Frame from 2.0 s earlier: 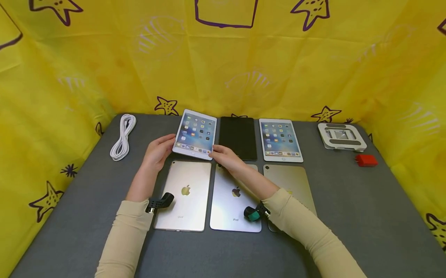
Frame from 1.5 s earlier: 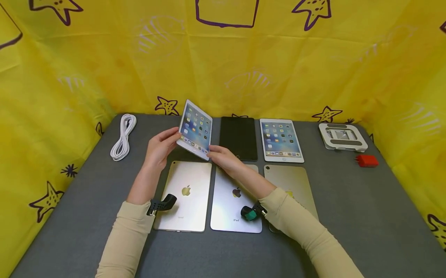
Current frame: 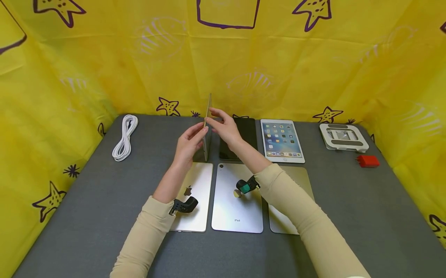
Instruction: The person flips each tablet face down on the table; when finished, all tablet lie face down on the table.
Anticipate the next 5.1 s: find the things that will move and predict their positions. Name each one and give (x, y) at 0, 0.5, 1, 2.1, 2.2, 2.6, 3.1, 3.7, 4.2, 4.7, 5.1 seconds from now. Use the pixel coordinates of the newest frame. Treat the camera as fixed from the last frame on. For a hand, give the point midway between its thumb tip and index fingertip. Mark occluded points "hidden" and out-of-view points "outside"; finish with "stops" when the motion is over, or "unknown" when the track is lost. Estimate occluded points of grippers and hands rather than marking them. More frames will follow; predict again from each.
small gold tablet with white front: (207, 127) (210, 128) (215, 129) (205, 137) (203, 137) (198, 138) stops
left hand: (201, 125) (202, 132) (205, 142) (186, 141) (184, 141) (180, 140) (178, 139) (179, 140) (197, 139) (217, 148) (220, 147)
right hand: (204, 113) (206, 113) (218, 115) (219, 136) (218, 138) (214, 139) (213, 139) (213, 140) (237, 132) (255, 143) (254, 149)

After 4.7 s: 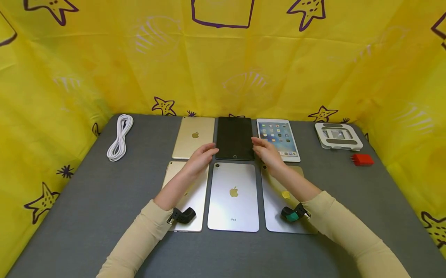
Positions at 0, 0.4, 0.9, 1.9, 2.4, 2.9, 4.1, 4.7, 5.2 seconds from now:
small gray tablet with black front: (235, 138) (235, 138) (235, 138) (232, 134) (227, 131) (226, 128) (232, 129) (236, 128) (240, 130)
left hand: (213, 147) (216, 147) (215, 146) (214, 141) (213, 136) (221, 132) (230, 135) (231, 148) (229, 151)
right hand: (251, 142) (250, 149) (251, 148) (246, 150) (236, 150) (229, 147) (229, 116) (238, 117) (249, 120)

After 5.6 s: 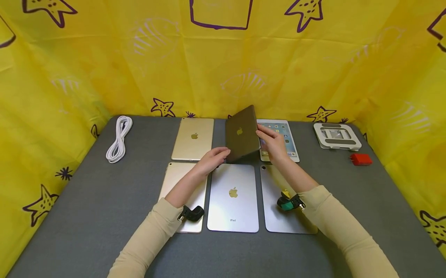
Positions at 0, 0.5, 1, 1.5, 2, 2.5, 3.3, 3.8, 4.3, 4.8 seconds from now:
right hand: (255, 128) (253, 138) (251, 143) (250, 145) (249, 147) (248, 149) (279, 146) (296, 152) stops

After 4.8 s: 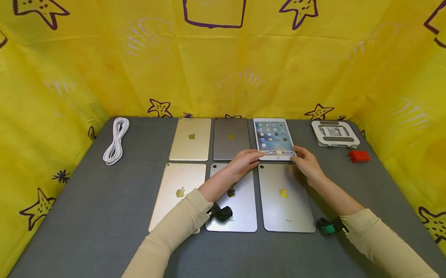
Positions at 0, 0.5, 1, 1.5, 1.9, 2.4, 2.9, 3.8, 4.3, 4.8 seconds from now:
small gold tablet with white front: (274, 138) (273, 138) (269, 136) (263, 133) (259, 130) (258, 128) (261, 127) (266, 129) (273, 133) (274, 135)
left hand: (260, 152) (260, 152) (256, 147) (251, 141) (252, 136) (259, 132) (262, 132) (262, 148) (262, 155) (264, 158)
right hand: (292, 152) (291, 153) (285, 153) (277, 150) (269, 150) (260, 147) (262, 115) (270, 116) (284, 123) (290, 131)

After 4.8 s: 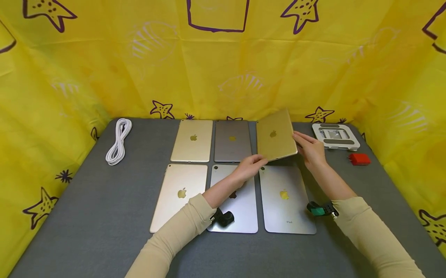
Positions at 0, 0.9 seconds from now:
right hand: (291, 133) (293, 147)

